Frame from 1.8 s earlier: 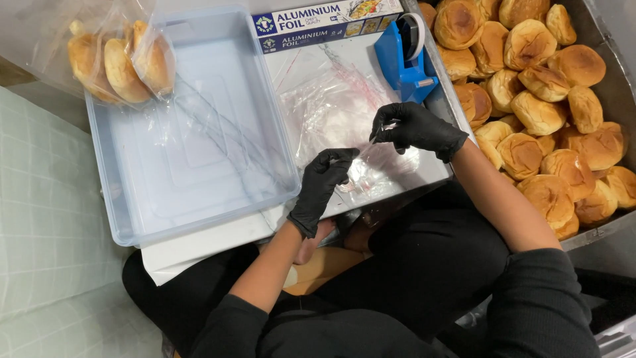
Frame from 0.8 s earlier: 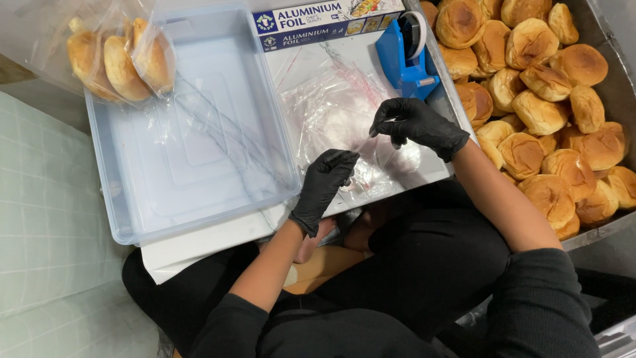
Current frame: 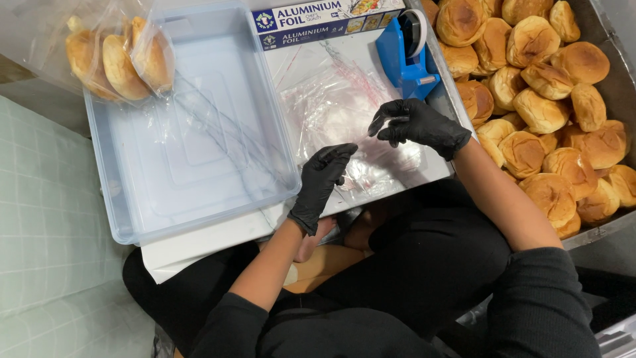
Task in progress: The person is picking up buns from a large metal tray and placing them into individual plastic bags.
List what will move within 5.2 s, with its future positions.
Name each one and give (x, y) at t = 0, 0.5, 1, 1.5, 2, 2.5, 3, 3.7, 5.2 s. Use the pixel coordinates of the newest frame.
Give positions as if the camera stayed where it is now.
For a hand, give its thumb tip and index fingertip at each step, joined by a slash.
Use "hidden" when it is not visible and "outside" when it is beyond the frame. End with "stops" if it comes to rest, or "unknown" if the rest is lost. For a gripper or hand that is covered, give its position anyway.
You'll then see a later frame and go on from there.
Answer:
clear plastic bag: (374, 163) (374, 165) (375, 166) (376, 169) (372, 170) (374, 165) (375, 165) (378, 150) (385, 144)
left hand: (350, 154)/(349, 145) (346, 153)/(349, 147) (347, 156)/(352, 157) (344, 154)/(346, 153) (339, 151)/(344, 146) (350, 159)/(349, 154) (345, 155)/(351, 164) (348, 155)/(351, 149) (314, 144)/(352, 140)
right hand: (371, 140)/(370, 129) (369, 138)/(371, 132) (369, 128)/(375, 141) (377, 152)/(372, 144) (380, 149)/(377, 149) (378, 144)/(375, 140) (377, 150)/(375, 148) (382, 108)/(379, 105) (396, 112)/(395, 112)

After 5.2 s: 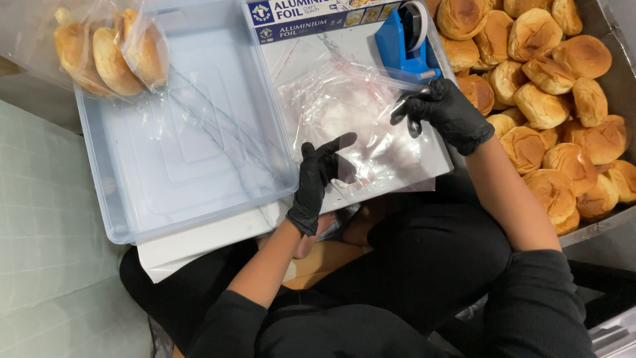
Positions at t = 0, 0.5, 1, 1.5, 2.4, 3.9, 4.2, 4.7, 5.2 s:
clear plastic bag: (385, 139) (380, 185) (379, 198) (380, 198) (376, 196) (387, 197) (379, 190) (376, 179) (384, 186)
left hand: (313, 140)/(352, 136) (328, 167)/(342, 133) (340, 162)/(354, 157) (323, 167)/(353, 159) (333, 166)/(361, 152) (356, 160)/(355, 152) (353, 158)/(357, 161) (341, 155)/(350, 152) (355, 152)/(350, 145)
right hand: (396, 107)/(395, 107) (382, 143)/(380, 151) (377, 151)/(378, 168) (376, 148)/(377, 169) (377, 163)/(374, 179) (378, 144)/(372, 155) (377, 148)/(369, 155) (383, 163)/(373, 154) (380, 142)/(377, 140)

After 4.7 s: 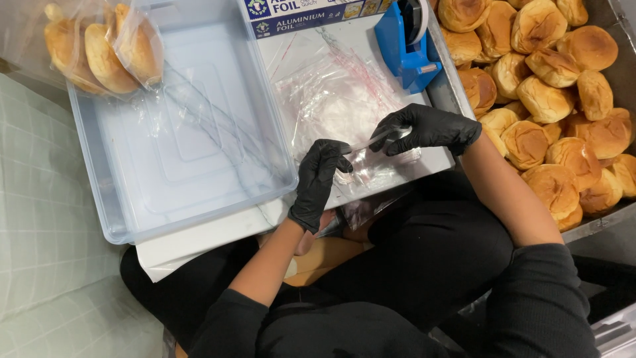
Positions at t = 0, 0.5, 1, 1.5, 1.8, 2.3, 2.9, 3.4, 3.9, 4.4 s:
clear plastic bag: (376, 176) (383, 182) (375, 180) (373, 165) (381, 155) (391, 131) (374, 138) (369, 138) (370, 136) (370, 142)
golden round bun: (594, 94) (594, 94) (594, 94) (594, 94) (594, 94) (594, 94) (601, 93) outside (567, 31) (530, 47)
left hand: (339, 151)/(348, 148) (353, 148)/(349, 141) (338, 147)/(340, 147) (343, 148)/(351, 152) (341, 150)/(353, 153) stops
right hand: (382, 160)/(372, 150) (379, 138)/(376, 136) (376, 135)/(369, 129) (380, 121)/(374, 130) (387, 113)/(378, 120) (412, 87)/(406, 76) (578, 110)/(617, 77) outside (576, 63)/(597, 36) (522, 68)/(584, 29)

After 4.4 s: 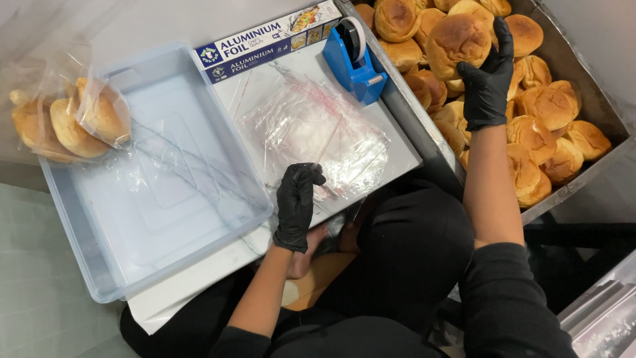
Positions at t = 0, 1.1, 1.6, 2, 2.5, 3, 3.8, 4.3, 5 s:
clear plastic bag: (333, 157) (336, 170) (333, 175) (334, 180) (331, 182) (331, 182) (337, 190) (331, 179) (332, 159)
golden round bun: (459, 46) (346, 80) (302, 130) (319, 132) (313, 137) (310, 143) (322, 155) (320, 151) (324, 129)
left hand: (307, 173)/(316, 169) (317, 179)/(325, 172) (317, 175)/(327, 173) (305, 171)/(316, 170) (303, 170)/(313, 172) (302, 169)/(309, 166) (295, 170)/(298, 163) (293, 164)/(293, 155) (294, 128)/(302, 136)
right hand: (459, 65)/(500, 23) (363, 99)/(347, 39) (318, 141)/(292, 97) (332, 130)/(306, 94) (326, 145)/(305, 109) (321, 147)/(299, 111) (334, 176)/(314, 154) (314, 147)/(303, 139) (328, 151)/(321, 124)

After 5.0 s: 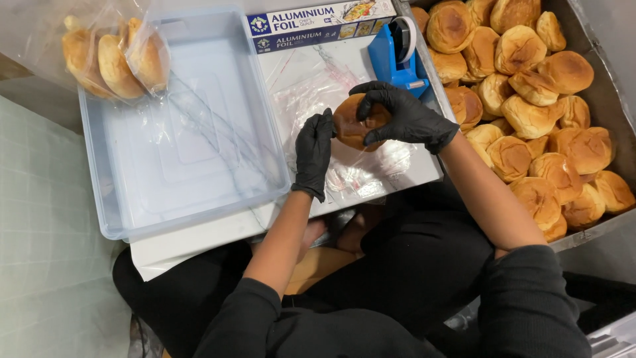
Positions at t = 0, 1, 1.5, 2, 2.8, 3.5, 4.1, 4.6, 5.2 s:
clear plastic bag: (360, 154) (365, 175) (356, 174) (361, 119) (363, 115) (363, 114) (360, 120) stops
golden round bun: (362, 121) (370, 133) (365, 140) (383, 92) (377, 93) (371, 102) (363, 107) (358, 110) (352, 116)
left hand: (328, 116)/(334, 126) (319, 143)/(307, 134) (344, 141)/(315, 120) (296, 116)/(339, 110) (341, 139)/(337, 98) (349, 140)/(340, 98) (351, 143)/(343, 100) (339, 140)/(338, 105) (317, 130)/(324, 116)
right hand: (360, 144)/(359, 117) (371, 124)/(369, 113) (377, 142)/(366, 126) (391, 81)/(396, 72) (400, 70)/(389, 73) (380, 93)/(384, 81) (382, 88)/(383, 76) (384, 82)/(382, 75) (374, 102)/(375, 85)

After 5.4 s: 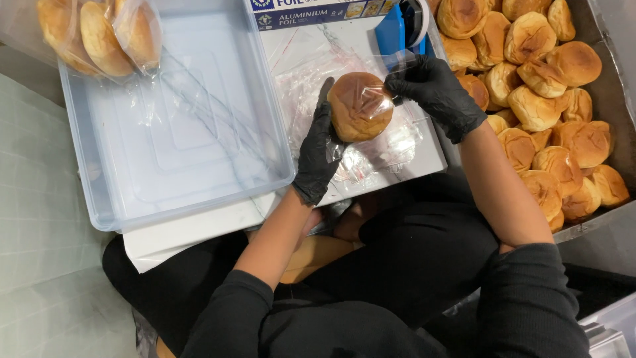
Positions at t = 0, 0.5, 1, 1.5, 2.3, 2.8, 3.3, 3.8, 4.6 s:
clear plastic bag: (364, 111) (359, 109) (365, 107) (369, 114) (377, 84) (368, 75) (374, 78) stops
golden round bun: (360, 106) (354, 104) (359, 107) (363, 119) (367, 87) (356, 77) (363, 80) (365, 83) (361, 80)
left hand: (338, 127)/(325, 98) (308, 104)/(330, 88) (308, 94)/(333, 84) (324, 100)/(333, 90) (347, 116)/(339, 84) (321, 109)/(328, 84) (329, 111)/(331, 84) (351, 120)/(348, 91) (355, 121)/(363, 106)
right hand: (386, 82)/(386, 83) (383, 81)/(386, 79) (376, 107)/(382, 85) (375, 123)/(380, 99) (388, 83)/(388, 77) (447, 49)/(390, 46) (394, 80)/(387, 52) (385, 92)/(380, 57) (387, 82)/(380, 65)

